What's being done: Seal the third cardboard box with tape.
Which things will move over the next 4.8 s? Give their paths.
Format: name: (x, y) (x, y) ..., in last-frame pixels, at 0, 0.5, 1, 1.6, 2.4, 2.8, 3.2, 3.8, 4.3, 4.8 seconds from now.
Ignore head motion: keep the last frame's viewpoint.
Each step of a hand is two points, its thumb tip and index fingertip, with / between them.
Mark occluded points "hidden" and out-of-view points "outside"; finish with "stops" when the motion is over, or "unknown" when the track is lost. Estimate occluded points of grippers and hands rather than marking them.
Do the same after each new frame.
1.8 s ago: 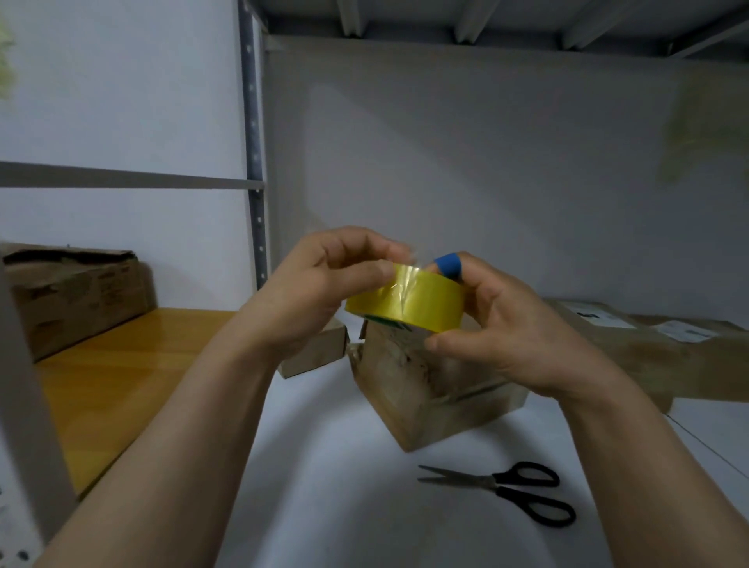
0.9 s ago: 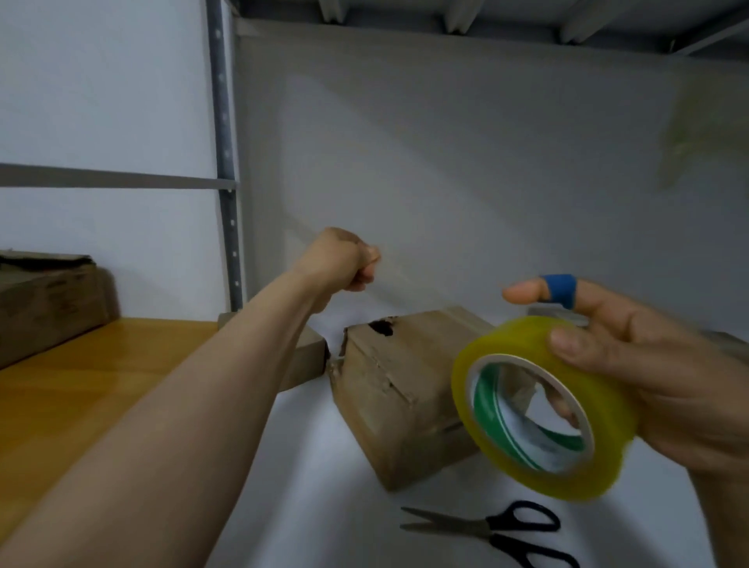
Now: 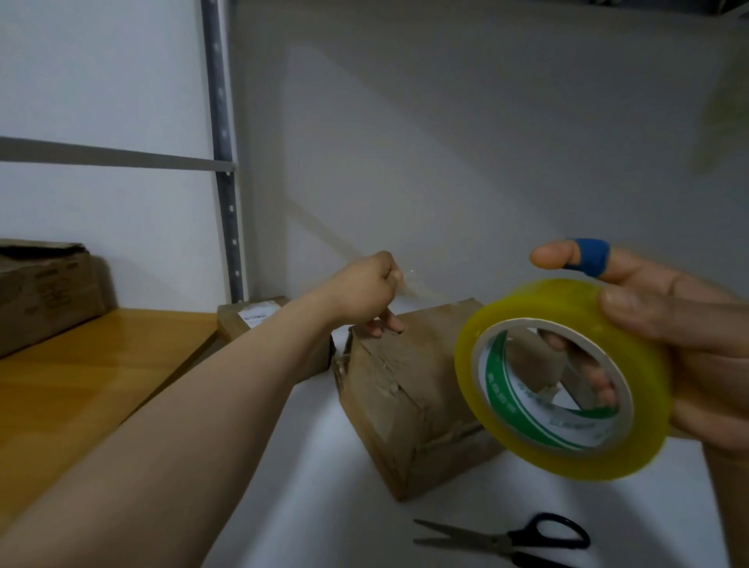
yellow tape roll: hidden hidden (509, 389) (509, 388) (517, 395) (516, 400) stops

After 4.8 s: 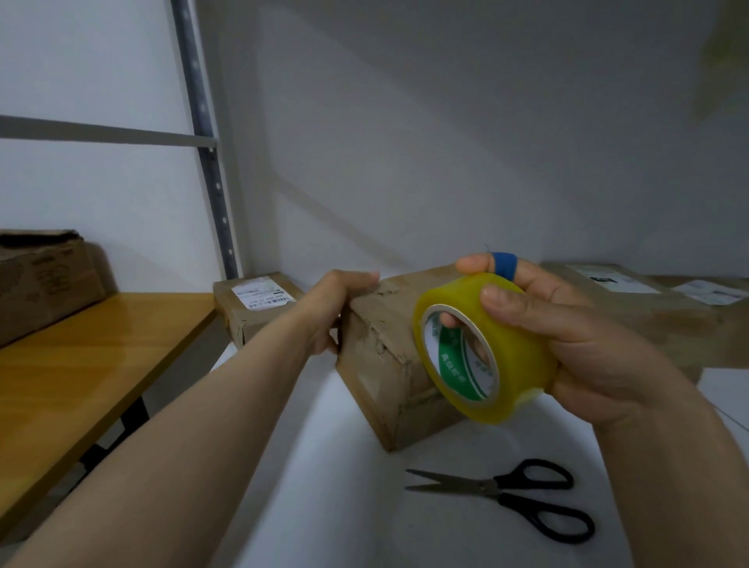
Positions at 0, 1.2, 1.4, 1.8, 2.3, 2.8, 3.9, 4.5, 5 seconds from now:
yellow tape roll: (483, 348) (482, 348) (481, 350) (474, 349) (491, 393) (501, 438) (489, 434) (484, 439) (462, 386)
worn brown cardboard box: (421, 354) (422, 355) (421, 355) (421, 351) (424, 353) (435, 352) (434, 351) (438, 355) (421, 345)
left hand: (380, 280)/(379, 294) (389, 290)/(382, 285) (389, 291)/(376, 303) (381, 288)/(374, 307) (380, 291)/(373, 295) (381, 297)/(373, 308) (369, 305)/(380, 302) (360, 292)/(386, 313) (345, 300)/(363, 321)
right hand: (502, 305)/(451, 265) (506, 306)/(451, 265) (501, 309)/(450, 265) (486, 300)/(459, 267) (500, 333)/(476, 317) (469, 361)/(434, 351) (464, 360)/(430, 352) (473, 372)/(433, 351) (447, 305)/(428, 290)

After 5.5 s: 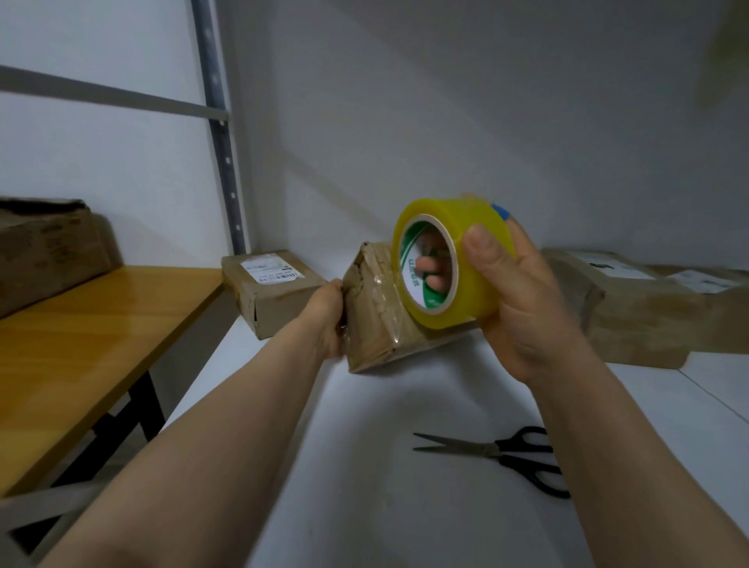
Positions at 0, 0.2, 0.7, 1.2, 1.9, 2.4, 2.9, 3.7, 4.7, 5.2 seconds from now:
yellow tape roll: (453, 262) (440, 259) (439, 258) (427, 260) (431, 382) (401, 399) (401, 398) (390, 397) (396, 398) (398, 402)
worn brown cardboard box: (427, 302) (432, 296) (434, 294) (437, 291) (444, 281) (454, 286) (458, 288) (463, 304) stops
black-handled scissors: (497, 451) (497, 451) (497, 451) (497, 451) (497, 451) (497, 451) (497, 451) (497, 451) (512, 465) (555, 443)
left hand: (348, 280)/(370, 294) (341, 241)/(381, 271) (377, 247)/(376, 262) (381, 257)/(376, 257) (377, 247)/(377, 259) (418, 257)/(388, 251) (401, 288)/(368, 323) (408, 345)/(415, 351) (426, 349)/(414, 355) (428, 350)/(423, 356)
right hand: (459, 230)/(451, 208) (448, 224)/(430, 219) (448, 226)/(424, 225) (422, 217)/(408, 229) (411, 325)/(407, 286) (375, 353)/(391, 299) (455, 323)/(436, 291) (410, 362)/(425, 353) (550, 465)/(535, 441) (592, 447)/(575, 435)

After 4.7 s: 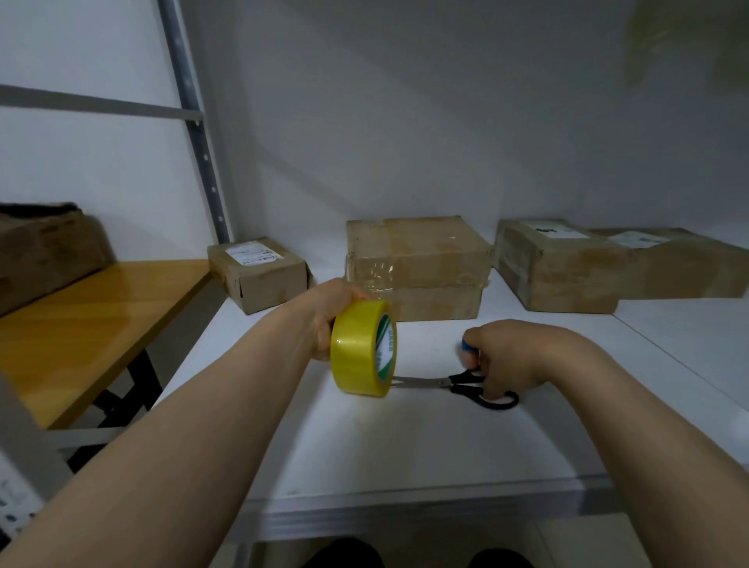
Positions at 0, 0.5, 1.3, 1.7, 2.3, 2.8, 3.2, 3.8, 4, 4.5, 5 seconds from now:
yellow tape roll: (364, 348) (365, 350) (369, 355) (368, 354) (366, 353) (336, 361) (334, 345) (322, 350) (319, 352) (324, 354) (305, 365)
black-handled scissors: (452, 383) (486, 365) (445, 307) (431, 308) (427, 309) (433, 319) (423, 342) (414, 343) (414, 359) (411, 351) (379, 350)
left hand: (385, 303)/(378, 312) (387, 304)/(385, 311) (395, 308)/(390, 313) (397, 306)/(387, 311) (393, 308)/(389, 309) (378, 320)/(372, 326) (377, 306)/(376, 311) (372, 322)/(373, 313) (367, 323)/(385, 304) (372, 327)/(387, 318) (350, 336)/(376, 312)
right hand: (489, 387)/(477, 370) (523, 371)/(510, 363) (459, 305)/(458, 320) (443, 309)/(447, 315) (439, 306)/(433, 323) (444, 326)/(448, 328) (437, 378)/(418, 352) (439, 391)/(405, 324) (430, 399)/(410, 352) (437, 393)/(420, 340) (392, 377)/(394, 362)

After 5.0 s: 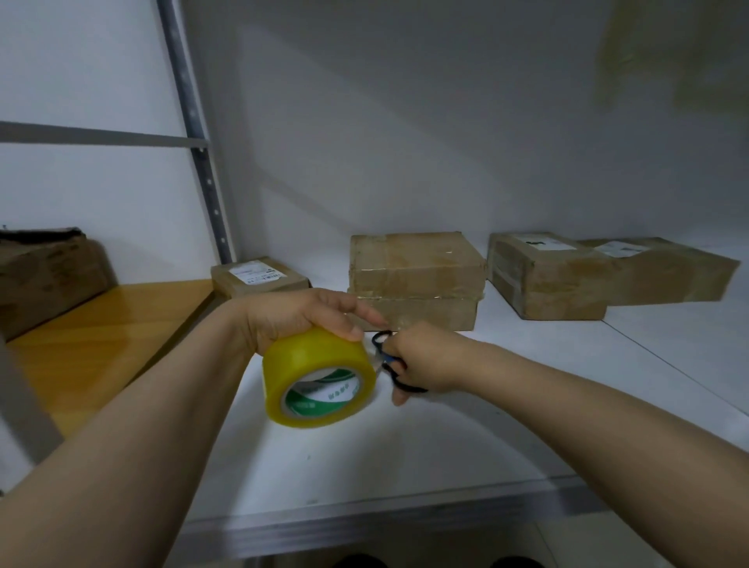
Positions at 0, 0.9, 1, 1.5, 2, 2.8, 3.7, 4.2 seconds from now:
yellow tape roll: (318, 377) (309, 340) (307, 333) (299, 308) (248, 342) stops
worn brown cardboard box: (415, 280) (415, 280) (415, 280) (415, 280) (415, 280) (414, 278) (412, 278) (414, 257)
black-handled scissors: (384, 362) (346, 358) stops
left hand: (362, 347)/(383, 324) (357, 312)/(351, 272) (357, 304)/(341, 259) (353, 292)/(331, 237) (314, 319)/(278, 303) (371, 319)/(372, 259) (347, 235)/(351, 263) (350, 240)/(360, 254)
right hand: (399, 387)/(400, 372) (352, 289)/(357, 295) (355, 277)/(358, 285) (363, 292)/(381, 286) (372, 278)/(389, 246) (386, 329)/(394, 272) (476, 248)/(462, 267) (481, 273)/(477, 259)

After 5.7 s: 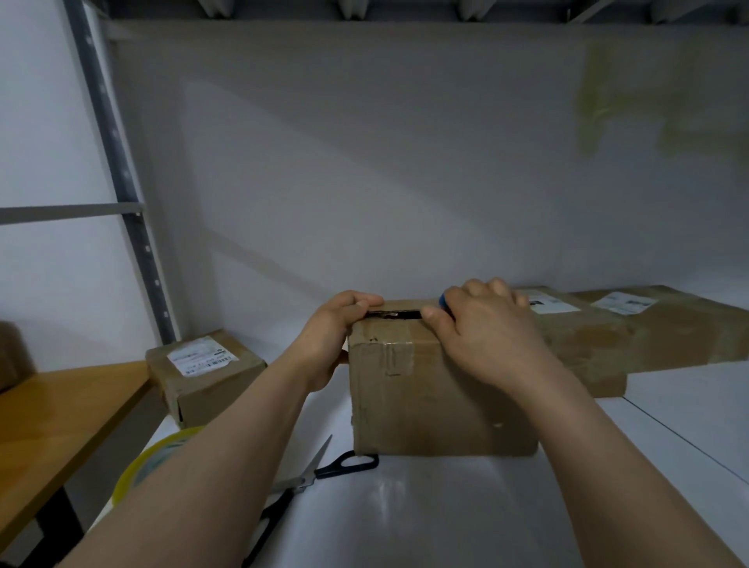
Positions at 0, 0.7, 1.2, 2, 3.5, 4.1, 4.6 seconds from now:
worn brown cardboard box: (442, 377) (443, 374) (449, 376) (478, 393) (439, 417) stops
left hand: (366, 303)/(384, 304) (385, 320)/(396, 307) (376, 322)/(390, 308) (395, 327)/(405, 314) (336, 333)/(353, 338) (339, 336)/(349, 339) (344, 328)/(352, 308)
right hand: (427, 303)/(442, 312) (422, 300)/(437, 304) (518, 278)/(499, 270) (491, 319)/(471, 319) (374, 372)/(410, 316) (380, 383)/(399, 319) (383, 383)/(400, 319)

